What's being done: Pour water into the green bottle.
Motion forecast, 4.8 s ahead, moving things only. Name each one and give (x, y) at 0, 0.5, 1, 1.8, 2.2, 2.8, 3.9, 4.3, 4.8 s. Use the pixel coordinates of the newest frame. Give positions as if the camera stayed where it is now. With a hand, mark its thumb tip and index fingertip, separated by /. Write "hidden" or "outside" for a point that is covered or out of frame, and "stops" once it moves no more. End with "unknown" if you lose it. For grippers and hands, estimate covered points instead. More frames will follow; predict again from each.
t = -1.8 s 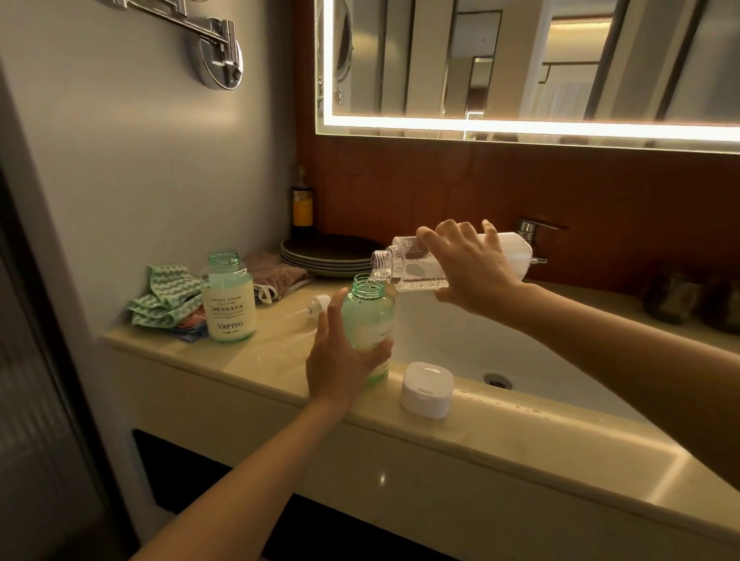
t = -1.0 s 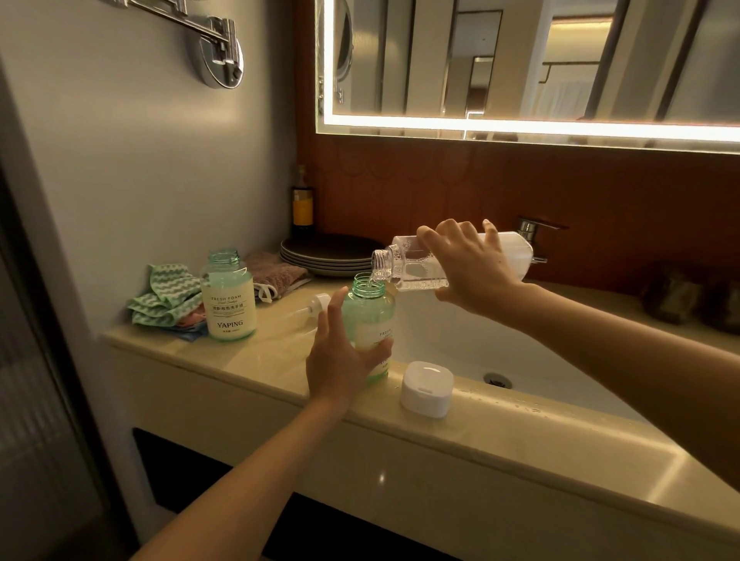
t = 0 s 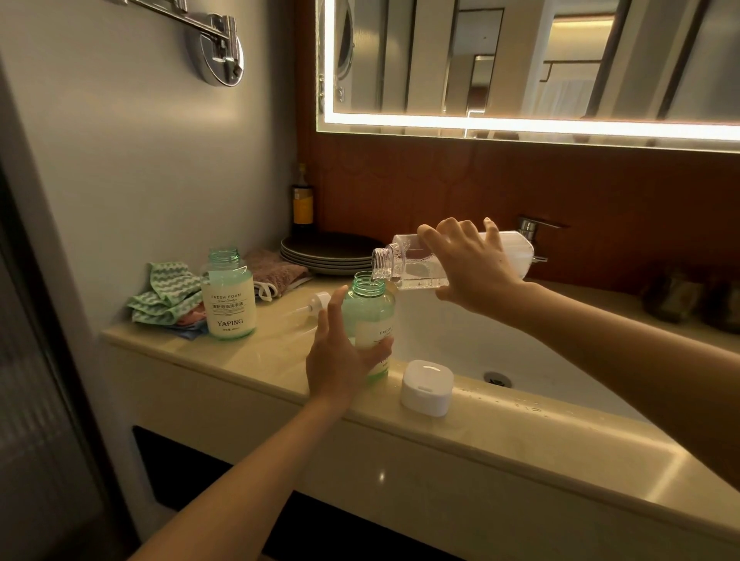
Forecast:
clear plastic water bottle: (454, 259) (455, 260) (450, 298) (434, 305) (432, 305) (436, 305) (459, 272) stops
green labeled soap bottle: (369, 329) (368, 328) (345, 314) (324, 301) stops
green labeled soap bottle: (229, 297) (229, 297) (229, 297) (229, 297) (230, 295) (289, 274) (366, 334) stops
left hand: (392, 335)/(344, 287) (393, 334)/(343, 286) (366, 320)/(324, 277) (293, 280)/(242, 270) (255, 299)/(202, 273) (315, 284)/(273, 251) (386, 348)/(348, 307) stops
right hand: (431, 285)/(418, 227) (430, 284)/(420, 227) (417, 309)/(437, 260) (404, 308)/(427, 266) (402, 312)/(424, 269) (405, 312)/(427, 269) (430, 297)/(429, 235) (432, 295)/(426, 236) (429, 298)/(422, 238)

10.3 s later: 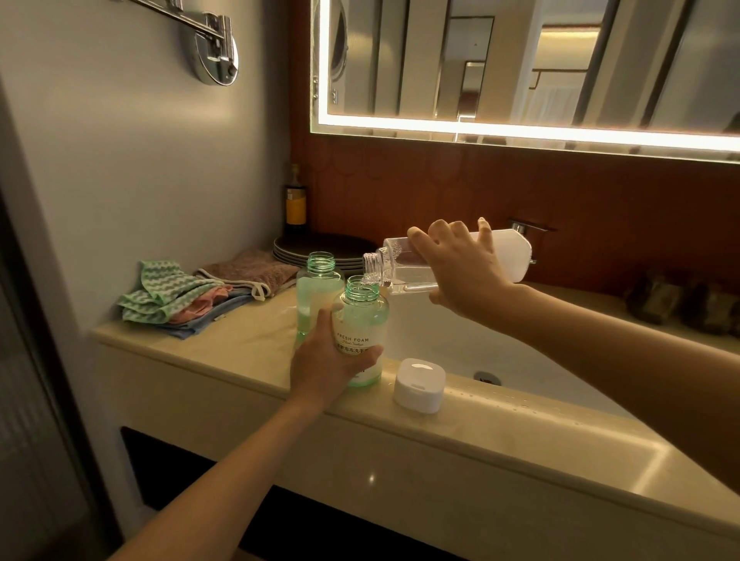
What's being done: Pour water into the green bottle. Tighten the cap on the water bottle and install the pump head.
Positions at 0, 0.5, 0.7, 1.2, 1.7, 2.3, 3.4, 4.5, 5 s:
clear plastic water bottle: (449, 261) (449, 261) (448, 260) (448, 258) (448, 254) (445, 248) (426, 206) (508, 346) (519, 346)
green labeled soap bottle: (360, 333) (360, 333) (361, 332) (360, 332) (360, 332) (360, 333) (360, 335) (344, 331) (344, 331)
left hand: (381, 345)/(342, 306) (381, 346)/(343, 309) (380, 346)/(342, 307) (381, 346)/(343, 309) (380, 346)/(342, 309) (380, 346)/(342, 307) (380, 345)/(341, 306) (373, 359)/(354, 347) (360, 379)/(352, 376)
right hand: (427, 284)/(409, 226) (427, 283)/(409, 226) (426, 283)/(408, 225) (427, 281)/(407, 225) (428, 275)/(406, 222) (425, 268)/(401, 218) (431, 257)/(388, 214) (486, 342)/(520, 293) (394, 389)/(403, 341)

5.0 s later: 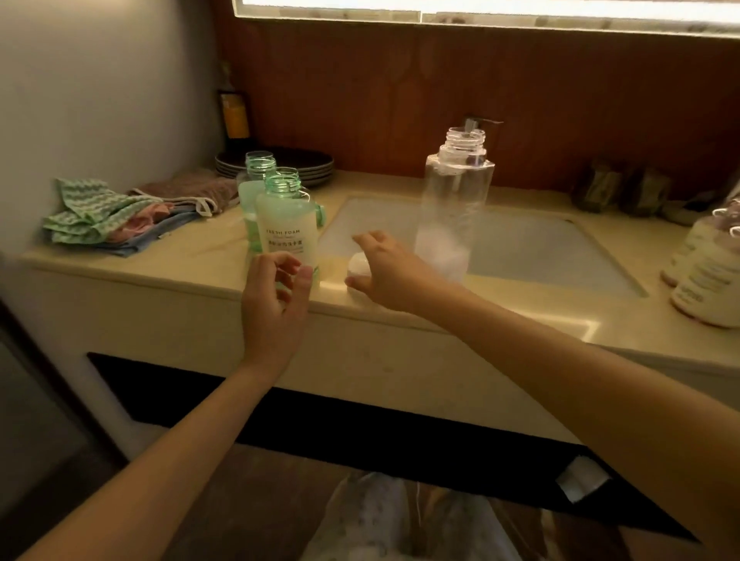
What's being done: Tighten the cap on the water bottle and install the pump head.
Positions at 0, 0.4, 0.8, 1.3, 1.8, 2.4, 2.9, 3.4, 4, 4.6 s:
clear plastic water bottle: (451, 214) (451, 214) (451, 214) (449, 225) stops
white bottle cap: (361, 271) (354, 246) (487, 75) (462, 134) (462, 137) (462, 137) (463, 139) (461, 140) (465, 135) (465, 134)
left hand: (306, 265)/(299, 264) (304, 249)/(299, 250) (454, 211)/(411, 162) (488, 195)/(443, 156) (486, 199)/(441, 155) stops
right hand: (344, 275)/(351, 232) (337, 259)/(346, 215) (453, 91)/(464, 12) (446, 151)/(430, 104) (451, 148)/(433, 105) (438, 136)/(429, 92) (439, 143)/(428, 102) (429, 149)/(425, 116) (445, 139)/(420, 98) (460, 156)/(426, 113)

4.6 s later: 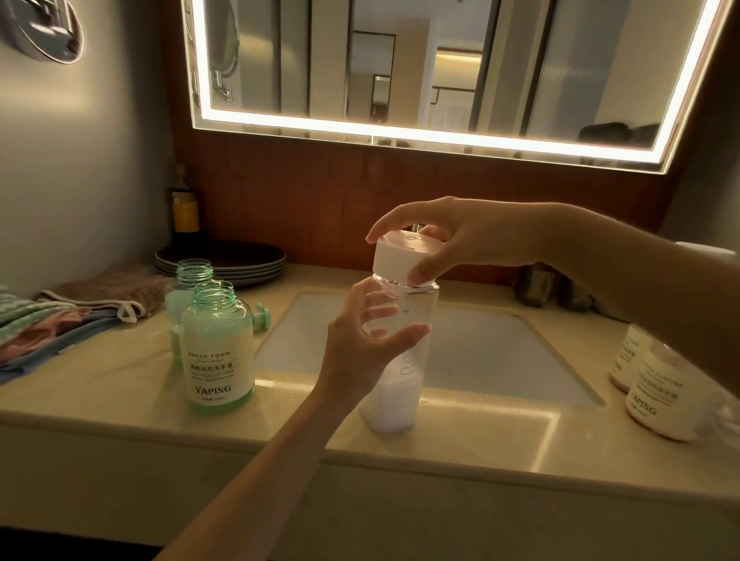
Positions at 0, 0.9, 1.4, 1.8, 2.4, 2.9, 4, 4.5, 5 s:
right hand: (403, 281)/(366, 239) (391, 274)/(367, 230) (388, 270)/(364, 233) (400, 284)/(373, 237) (389, 275)/(370, 235) (376, 265)/(378, 234) (390, 271)/(370, 235) (379, 267)/(371, 233) (401, 274)/(369, 234)

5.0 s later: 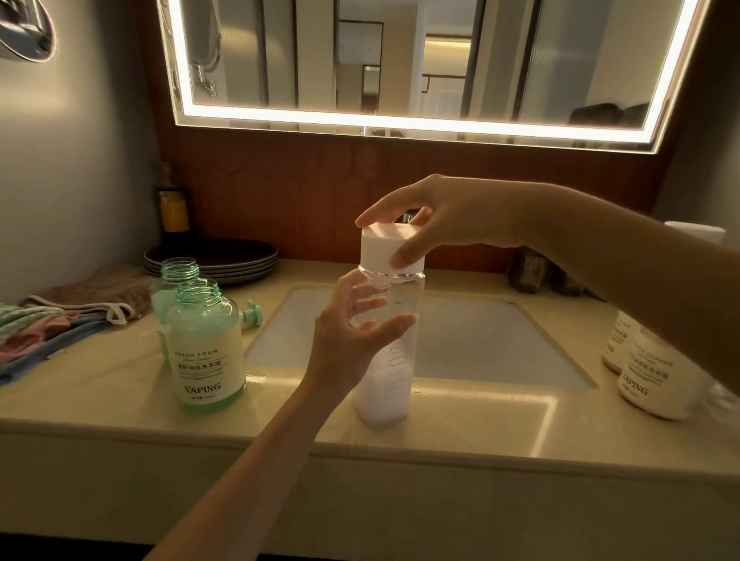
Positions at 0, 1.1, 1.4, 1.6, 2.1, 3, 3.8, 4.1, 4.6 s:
right hand: (385, 264)/(352, 225) (359, 247)/(353, 218) (357, 259)/(365, 221) (370, 261)/(355, 222) (381, 263)/(354, 224) (391, 268)/(351, 230) (362, 257)/(351, 227) (369, 260)/(348, 227) (363, 254)/(351, 226)

